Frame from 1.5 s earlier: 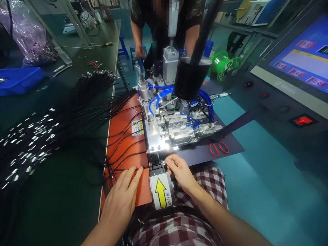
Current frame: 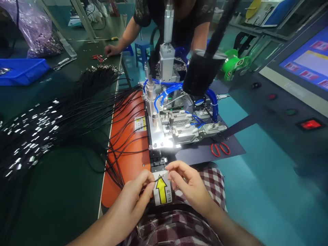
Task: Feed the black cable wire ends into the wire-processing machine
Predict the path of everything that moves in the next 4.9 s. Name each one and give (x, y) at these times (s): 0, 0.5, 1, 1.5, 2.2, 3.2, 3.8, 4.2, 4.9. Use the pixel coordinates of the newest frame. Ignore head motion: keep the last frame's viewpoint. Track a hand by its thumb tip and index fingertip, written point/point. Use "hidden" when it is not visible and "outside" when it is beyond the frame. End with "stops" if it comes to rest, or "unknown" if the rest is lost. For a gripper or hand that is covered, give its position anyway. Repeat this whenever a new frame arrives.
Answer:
black cable with stripped wire ends: (158, 179) (165, 168) (164, 167) (165, 168) (166, 171) stops
left hand: (156, 184)/(155, 192) (167, 168)/(168, 173) (166, 167)/(166, 175) (165, 168)/(164, 179) (167, 171)/(168, 177) (166, 167)/(164, 172) stops
right hand: (170, 172)/(167, 172) (174, 162)/(172, 167) (168, 168)/(168, 168) (168, 168)/(170, 170) (169, 166)/(172, 171) (166, 171)/(169, 174) (168, 170)/(170, 172) (166, 171)/(168, 175) (166, 171)/(168, 175)

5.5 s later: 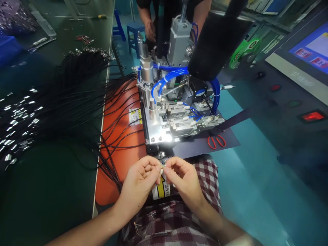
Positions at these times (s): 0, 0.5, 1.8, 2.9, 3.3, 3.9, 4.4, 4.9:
black cable with stripped wire ends: (161, 167) (161, 168) (166, 176) (161, 154) (162, 154) (162, 155) (161, 154) (158, 154)
left hand: (165, 165)/(162, 171) (164, 165)/(162, 171) (168, 175)/(166, 176) (153, 160)/(162, 155) (151, 158)/(161, 155) (153, 161)/(161, 156) (154, 162)/(161, 156) (153, 161)/(158, 159)
right hand: (163, 167)/(166, 172) (164, 166)/(166, 170) (166, 172)/(171, 178) (166, 151)/(168, 156) (165, 151)/(168, 157) (166, 151)/(168, 157) (166, 151)/(168, 157) (161, 153)/(162, 154)

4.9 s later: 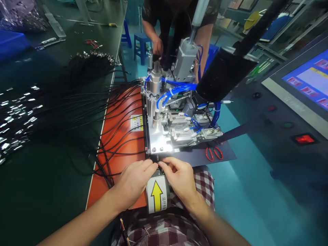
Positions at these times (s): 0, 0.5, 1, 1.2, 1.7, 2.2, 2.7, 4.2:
right hand: (161, 163)/(161, 164) (162, 161)/(163, 165) (164, 162)/(164, 165) (164, 162)/(165, 166) (164, 161)/(165, 165) (165, 160)/(169, 167) (167, 159)/(167, 164) (167, 164)/(167, 165)

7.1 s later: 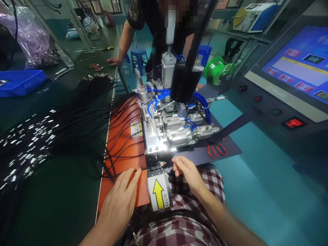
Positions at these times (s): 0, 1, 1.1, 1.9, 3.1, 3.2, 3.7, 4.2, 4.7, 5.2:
black cable with stripped wire ends: hidden (148, 211) (151, 203) (162, 176) (162, 175) (160, 175) stops
left hand: (133, 188)/(140, 171) (134, 209)/(137, 215) (140, 209)/(140, 220) (161, 176)/(169, 180) (161, 173)/(160, 176) (159, 169)/(157, 177) (159, 173)/(160, 180) stops
right hand: (175, 158)/(172, 162) (179, 174)/(174, 179) (174, 182)/(165, 182) (167, 175)/(167, 177) (163, 181)/(163, 185) (162, 182)/(162, 186) (166, 175)/(166, 177) (161, 175)/(163, 178) (161, 176)/(163, 178) (161, 178)/(163, 179)

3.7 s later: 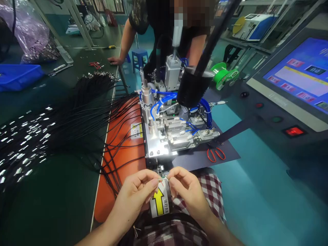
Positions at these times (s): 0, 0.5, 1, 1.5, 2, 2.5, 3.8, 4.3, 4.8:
black cable with stripped wire ends: (161, 180) (160, 181) (161, 181) (161, 181) (167, 188) (162, 181) stops
left hand: (161, 178)/(162, 185) (161, 178)/(161, 186) (160, 179)/(162, 187) (160, 179)/(161, 186) (168, 188)/(166, 193) (164, 179)/(162, 186) (166, 179)/(161, 185) (164, 177)/(159, 185) (163, 177)/(160, 185)

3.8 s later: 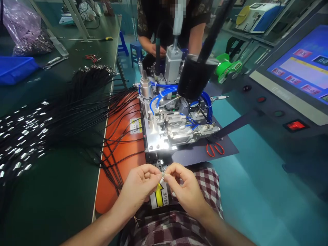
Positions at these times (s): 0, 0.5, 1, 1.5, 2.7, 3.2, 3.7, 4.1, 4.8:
black cable with stripped wire ends: (162, 176) (161, 174) (161, 174) (162, 173) (162, 161) stops
left hand: (165, 173)/(160, 179) (163, 171)/(159, 179) (163, 171)/(159, 178) (162, 173)/(161, 174) (152, 166)/(162, 162) (152, 166)/(162, 162) (153, 166)/(161, 162) (155, 167)/(162, 162) (152, 165)/(160, 163)
right hand: (165, 174)/(167, 180) (164, 171)/(164, 175) (164, 172)/(164, 176) (167, 167)/(169, 175) (165, 158)/(167, 165) stops

